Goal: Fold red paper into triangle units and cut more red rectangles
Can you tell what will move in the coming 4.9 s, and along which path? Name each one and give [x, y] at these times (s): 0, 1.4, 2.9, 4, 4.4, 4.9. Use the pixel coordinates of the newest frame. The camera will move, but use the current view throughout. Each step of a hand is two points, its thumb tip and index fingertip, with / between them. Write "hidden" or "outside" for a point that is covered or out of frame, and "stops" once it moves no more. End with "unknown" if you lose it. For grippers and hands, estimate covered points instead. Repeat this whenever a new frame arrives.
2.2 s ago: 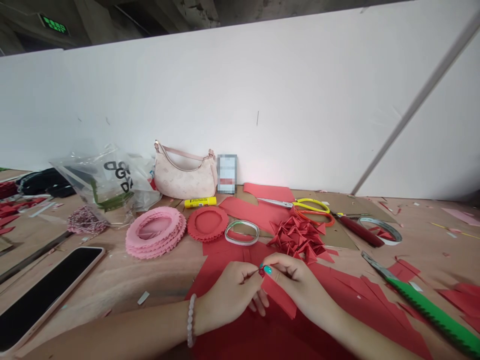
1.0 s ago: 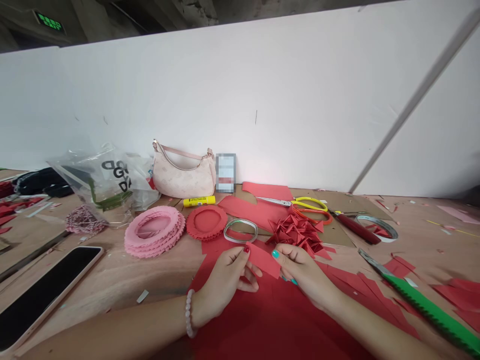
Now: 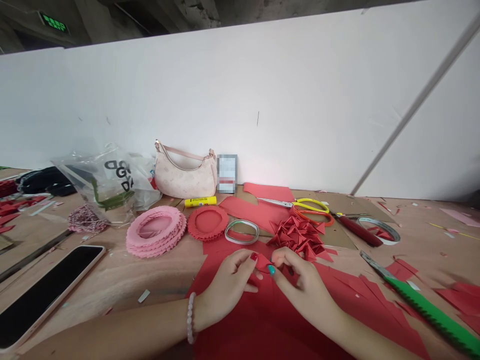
red paper piece folded into a triangle unit: [263, 264] [268, 277] [264, 286] [268, 271] [269, 275] [268, 279]
left hand: [258, 256]/[264, 265] [266, 269]/[272, 282] [263, 278]/[264, 288] [262, 267]/[264, 288] [264, 271]/[267, 290] [264, 267]/[268, 291]
right hand: [275, 267]/[275, 272] [272, 271]/[268, 272] [269, 278]/[272, 282] [271, 256]/[274, 271] [268, 260]/[275, 274] [267, 264]/[268, 276]

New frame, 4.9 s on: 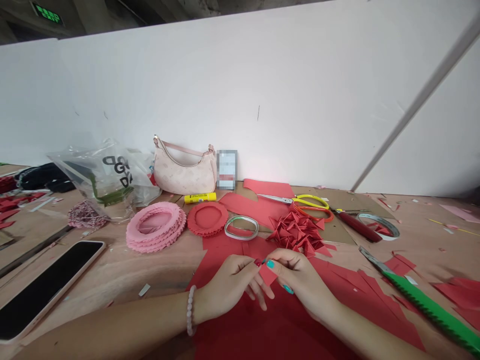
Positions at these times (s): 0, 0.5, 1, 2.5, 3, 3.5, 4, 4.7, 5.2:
red paper piece folded into a triangle unit: [267, 274] [272, 277] [272, 278] [263, 282] [269, 283] [270, 292] [262, 262] [264, 259] [265, 263]
left hand: [263, 262]/[267, 286] [268, 263]/[269, 287] [264, 279]/[272, 289] [261, 266]/[260, 282] [259, 273]/[257, 284] [257, 278]/[252, 293] [254, 252]/[253, 271] [260, 273]/[264, 288] [261, 280]/[268, 293]
right hand: [267, 259]/[267, 271] [268, 256]/[263, 268] [268, 255]/[259, 257] [272, 267]/[268, 264] [270, 260]/[270, 266] [270, 263]/[265, 262] [276, 274]/[260, 263] [269, 259]/[271, 267] [268, 261]/[271, 266]

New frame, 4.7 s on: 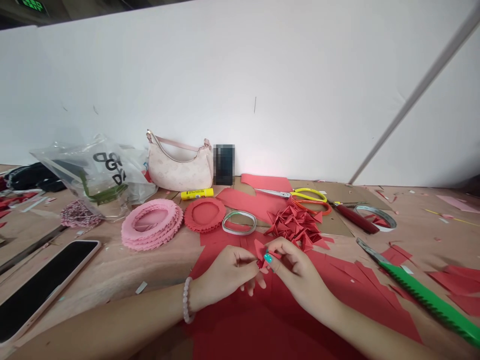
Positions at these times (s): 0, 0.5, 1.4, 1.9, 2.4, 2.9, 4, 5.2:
red paper piece folded into a triangle unit: [261, 254] [263, 258] [261, 258] [258, 252] [264, 265] [261, 272] [261, 286] [256, 254]
left hand: [257, 268]/[261, 282] [258, 274]/[266, 287] [260, 275]/[266, 288] [248, 268]/[249, 278] [259, 253]/[245, 269] [257, 259]/[250, 276] [261, 277]/[257, 286] [257, 254]/[258, 269]
right hand: [266, 254]/[268, 261] [265, 256]/[269, 260] [265, 257]/[261, 259] [269, 255]/[256, 238] [268, 253]/[281, 277] [273, 257]/[271, 267] [268, 262]/[267, 267] [263, 259]/[260, 244]

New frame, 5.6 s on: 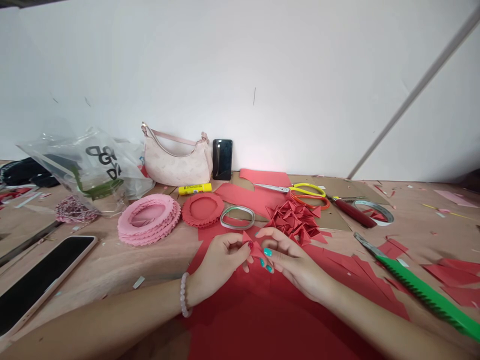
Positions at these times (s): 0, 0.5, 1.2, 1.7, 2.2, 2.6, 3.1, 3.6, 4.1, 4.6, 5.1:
left hand: [256, 245]/[255, 258] [259, 244]/[256, 255] [261, 250]/[257, 258] [259, 247]/[257, 254] [260, 247]/[261, 253] [255, 243]/[255, 257] [256, 250]/[260, 254] [253, 256]/[257, 258] [256, 255]/[258, 263] [252, 241]/[255, 245] [253, 247]/[256, 255]
right hand: [263, 250]/[258, 237] [269, 249]/[262, 237] [262, 251]/[258, 245] [262, 251]/[257, 254] [268, 254]/[255, 253] [270, 256]/[254, 261] [268, 251]/[259, 252] [266, 259]/[262, 256] [265, 258]/[262, 258] [268, 249]/[259, 252] [267, 253]/[258, 259]

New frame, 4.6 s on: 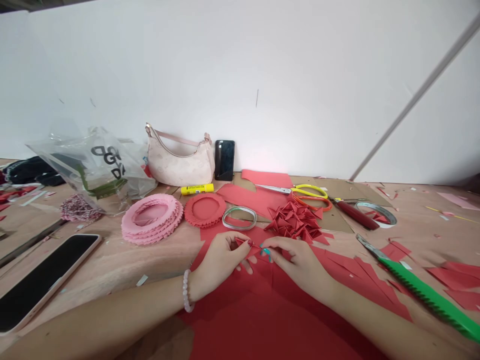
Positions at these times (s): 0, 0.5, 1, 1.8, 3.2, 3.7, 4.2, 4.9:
red paper piece folded into a triangle unit: [253, 248] [254, 252] [255, 256] [256, 259] [261, 261] [262, 261] [264, 262] [266, 264]
left hand: [254, 241]/[257, 246] [256, 248]/[258, 256] [255, 250]/[257, 261] [256, 260]/[259, 273] [251, 269]/[270, 277] [254, 273]/[268, 281] [259, 270]/[265, 286] [258, 277]/[261, 284]
right hand: [270, 250]/[261, 253] [269, 253]/[260, 260] [270, 256]/[263, 257] [264, 260]/[265, 260] [267, 255]/[267, 259] [263, 254]/[265, 256] [264, 252]/[261, 251] [266, 250]/[266, 256]

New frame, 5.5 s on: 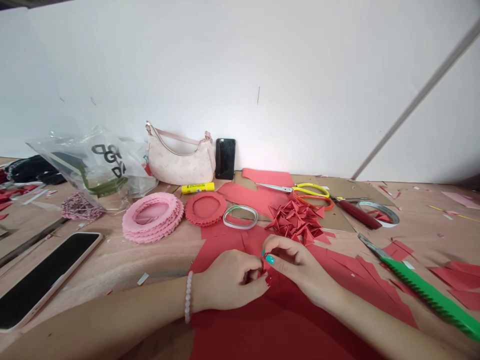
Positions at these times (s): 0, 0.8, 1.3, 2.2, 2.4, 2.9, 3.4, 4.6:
red paper piece folded into a triangle unit: [266, 264] [278, 235] [261, 254] [262, 254] [262, 254] [283, 250] hidden hidden
left hand: [259, 278]/[251, 287] [259, 275]/[254, 284] [257, 257]/[260, 273] [258, 256]/[261, 272] [258, 258]/[259, 275] [259, 263]/[262, 271] [263, 274]/[270, 254] [255, 274]/[268, 250]
right hand: [265, 256]/[267, 259] [279, 228]/[279, 226] [268, 252]/[270, 251] [268, 249]/[271, 253] [269, 250]/[273, 256] [272, 244]/[274, 254] [281, 235]/[274, 220] [273, 262]/[263, 258]

